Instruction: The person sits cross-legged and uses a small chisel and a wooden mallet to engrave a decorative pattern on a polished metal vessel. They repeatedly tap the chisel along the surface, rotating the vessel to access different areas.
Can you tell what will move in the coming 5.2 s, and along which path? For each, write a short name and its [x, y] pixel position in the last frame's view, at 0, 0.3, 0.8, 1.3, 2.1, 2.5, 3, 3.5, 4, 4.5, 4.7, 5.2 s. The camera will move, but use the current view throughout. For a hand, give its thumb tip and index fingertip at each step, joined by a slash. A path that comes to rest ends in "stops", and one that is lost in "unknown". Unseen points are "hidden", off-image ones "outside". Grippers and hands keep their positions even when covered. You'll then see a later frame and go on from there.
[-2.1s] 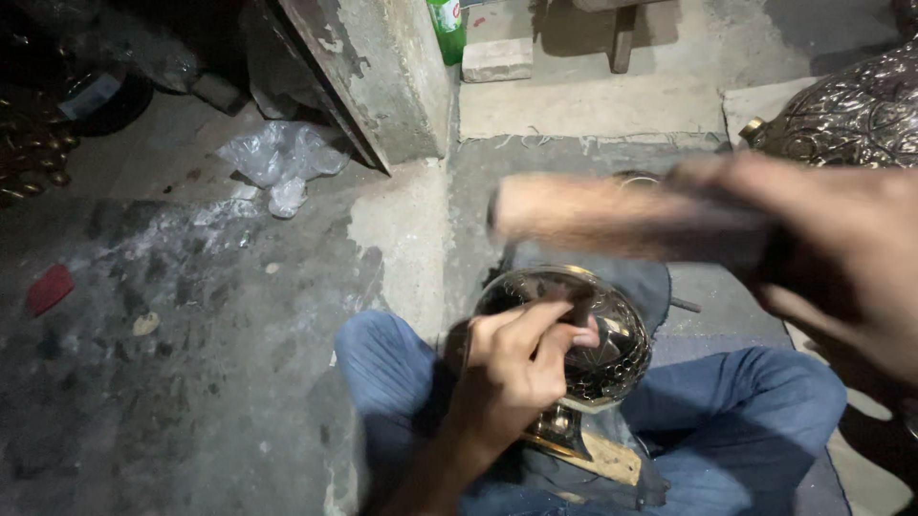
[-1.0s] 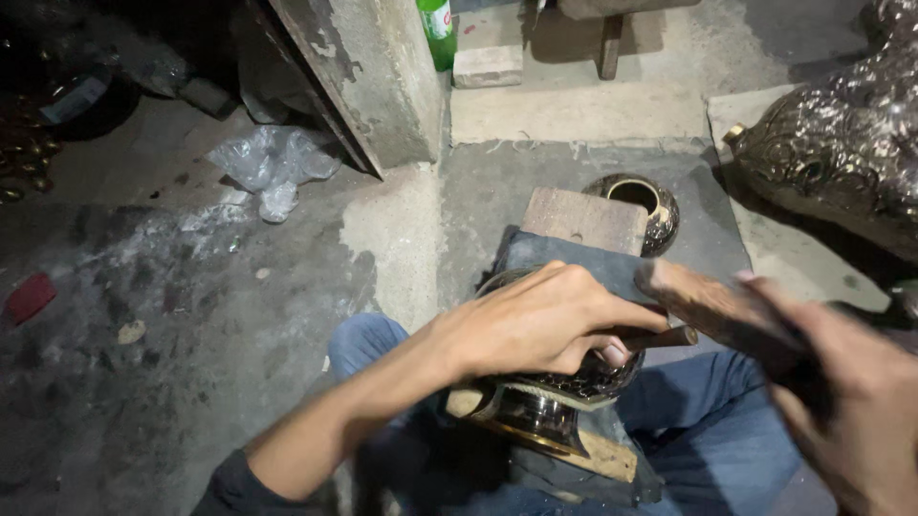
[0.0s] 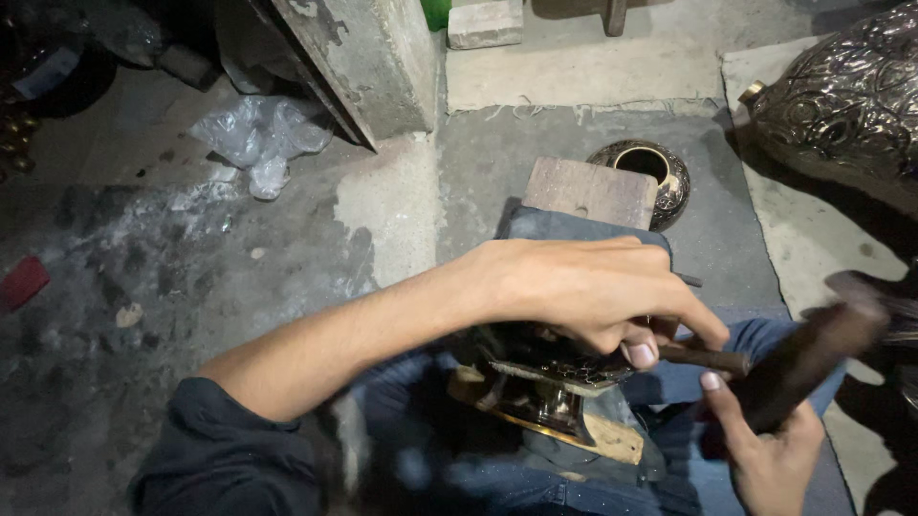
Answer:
small metal chisel: [694, 357] [694, 361] [563, 293] [564, 323] [636, 320] [672, 318] [686, 346] [688, 346] [500, 250] outside [210, 485] [361, 331]
wooden mallet stick: [796, 365] [842, 396] [778, 335] [793, 193] [641, 265] [867, 305] [841, 357] [835, 390] [830, 313] [739, 252] [739, 265] [886, 347]
left hand: [646, 357]/[716, 353] [647, 367]/[710, 365] [581, 311]/[609, 282] [573, 329]/[573, 327] [597, 328]/[597, 328] [638, 335]/[682, 299] [624, 337]/[720, 317] [646, 350]/[695, 342] [494, 258]/[541, 251] [185, 498]/[171, 506] [230, 476]/[209, 477] [376, 332]/[366, 322]
right hand: [716, 381]/[733, 376] [749, 384]/[780, 377] [715, 360]/[751, 318] [718, 270]/[749, 214] [721, 258]/[635, 187] [803, 313]/[818, 289] [781, 370]/[779, 318] [804, 364]/[814, 349] [794, 351]/[824, 306] [755, 289]/[770, 252] [754, 298]/[771, 257] [836, 371]/[885, 372]

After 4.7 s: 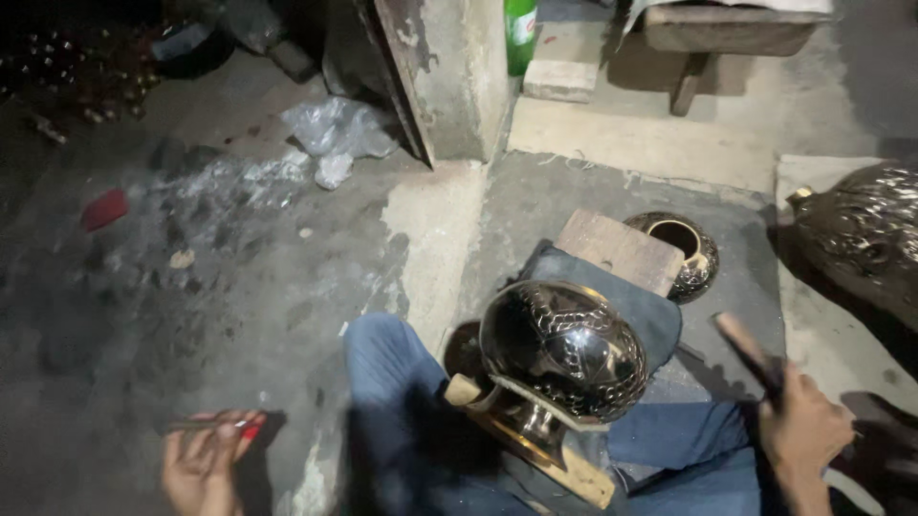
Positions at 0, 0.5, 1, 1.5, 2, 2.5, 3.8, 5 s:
small metal chisel: [211, 424] [378, 324] [420, 332] [522, 305] [619, 305] [645, 340] [591, 312] [537, 339]
wooden mallet stick: [753, 358] [887, 479] [843, 462] [781, 428] [848, 344] [824, 327] [716, 269] [507, 287]
left hand: [230, 422]/[212, 417] [391, 328]/[385, 317] [431, 336]/[427, 327] [531, 336]/[533, 300] [590, 320]/[618, 308] [606, 342]/[661, 329] [577, 325]/[594, 318] [542, 346]/[548, 346]
right hand: [763, 396]/[787, 359] [829, 490]/[881, 504] [804, 485]/[865, 487] [759, 463]/[798, 435] [789, 395]/[819, 348] [771, 373]/[773, 284] [731, 290]/[718, 231] [575, 254]/[475, 218]

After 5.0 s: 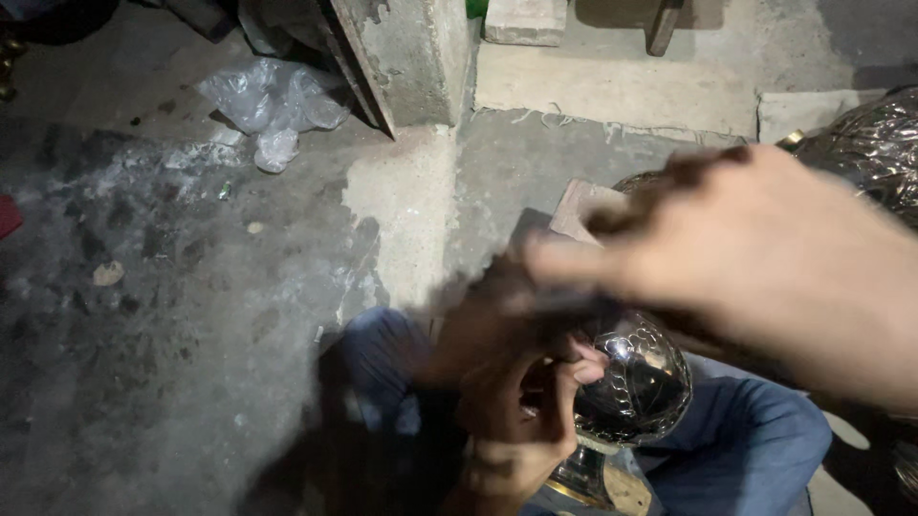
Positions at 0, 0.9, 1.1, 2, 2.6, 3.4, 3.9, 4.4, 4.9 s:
small metal chisel: [562, 348] [527, 324] [616, 333] [718, 447] [672, 378] [595, 325] [566, 334] [543, 365] [532, 375]
wooden mallet stick: [538, 308] [843, 287] [895, 341] [866, 399] [799, 382] [673, 245] [527, 234] [506, 309] [552, 284]
left hand: [570, 356]/[577, 355] [557, 347]/[557, 330] [620, 365]/[637, 333] [673, 413]/[758, 431] [637, 387]/[693, 386] [592, 331]/[605, 335] [569, 347]/[571, 352] [577, 373]/[563, 363] [573, 381]/[559, 372]
right hand: [614, 257]/[490, 227] [774, 289]/[796, 201] [804, 345]/[846, 299] [786, 428]/[817, 392] [815, 415]/[813, 336] [747, 241]/[682, 164] [665, 219]/[603, 215] [573, 224]/[512, 239] [613, 244]/[580, 231]

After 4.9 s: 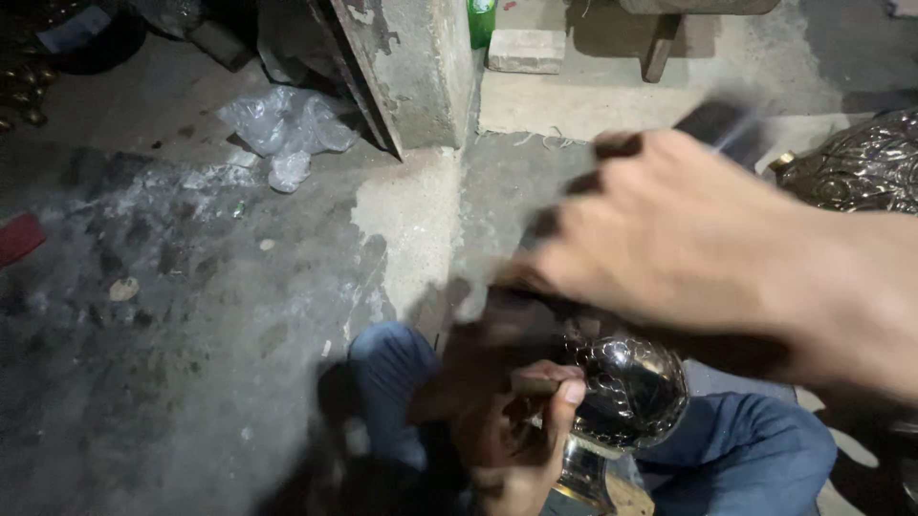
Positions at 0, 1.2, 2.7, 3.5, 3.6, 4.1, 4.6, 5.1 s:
small metal chisel: [534, 384] [659, 368] [535, 359] [630, 353] [641, 353] [665, 357] [689, 394] [646, 350]
wooden mallet stick: [552, 294] [782, 345] [661, 275] [740, 292] [807, 280] [858, 273] [888, 372] [819, 406]
left hand: [574, 391]/[560, 381] [632, 387]/[676, 350] [579, 366]/[577, 356] [614, 362]/[637, 341] [614, 360]/[639, 339] [628, 376]/[656, 342] [641, 400]/[706, 381] [637, 372]/[682, 340]
right hand: [609, 255]/[578, 244] [810, 374]/[779, 316] [741, 296]/[666, 213] [807, 322]/[744, 249] [810, 325]/[742, 248] [803, 330]/[793, 261] [793, 364]/[810, 313] [768, 423]/[791, 397]

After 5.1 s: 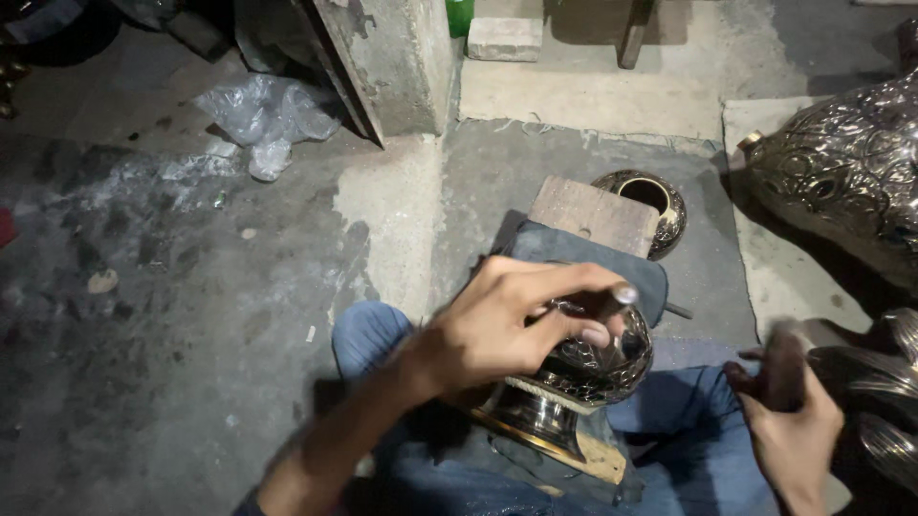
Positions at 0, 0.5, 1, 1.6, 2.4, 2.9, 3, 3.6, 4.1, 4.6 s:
small metal chisel: [610, 305] [628, 321] [605, 319] [590, 308] [650, 339] [622, 323] [622, 326] [590, 326] [552, 303] [668, 353]
wooden mallet stick: [783, 370] [770, 318] [696, 275] [725, 241] [835, 311] [850, 299] [819, 285] [757, 328] [760, 381] [788, 347]
left hand: [602, 326]/[642, 293] [602, 339]/[631, 308] [594, 333]/[595, 321] [584, 332]/[590, 315] [592, 341]/[638, 324] [608, 340]/[609, 322] [608, 344]/[611, 321] [580, 315]/[590, 316] [573, 327]/[584, 300] [617, 360]/[674, 334]
right hand: [737, 389]/[758, 363] [751, 360]/[769, 351] [796, 308]/[767, 219] [757, 289]/[737, 231] [780, 334]/[767, 316] [805, 340]/[793, 316] [806, 343]/[794, 320] [794, 378]/[800, 298] [706, 398]/[733, 396] [747, 362]/[763, 346]

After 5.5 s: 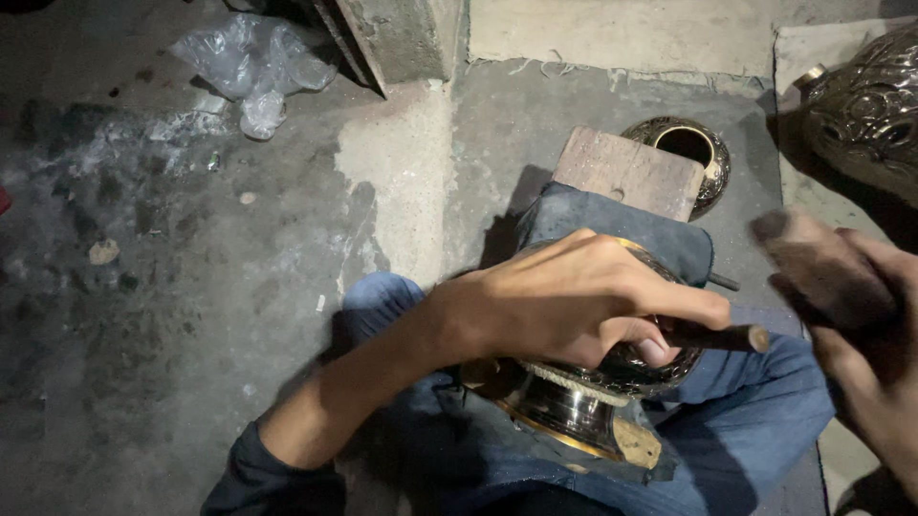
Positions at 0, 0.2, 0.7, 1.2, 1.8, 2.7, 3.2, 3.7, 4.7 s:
small metal chisel: [713, 337] [720, 350] [700, 340] [357, 217] [377, 238] [487, 317] [475, 279] [650, 242] [710, 285]
wooden mallet stick: [829, 275] hidden hidden hidden [817, 354] [627, 404] [776, 370] [797, 332] [865, 267]
left hand: [654, 353]/[722, 325] [660, 356]/[738, 332] [619, 340]/[705, 321] [380, 225]/[368, 213] [390, 240]/[381, 232] [509, 337]/[494, 299] [505, 291]/[495, 263] [647, 287]/[661, 258] [680, 311]/[724, 276]
right hand: [812, 326]/[848, 243] [823, 313]/[861, 265] [803, 303]/[833, 277] [824, 354]/[855, 352] [764, 370]/[796, 383] [629, 442]/[642, 400] [712, 397]/[753, 388] [742, 353]/[754, 351] [790, 271]/[801, 254]

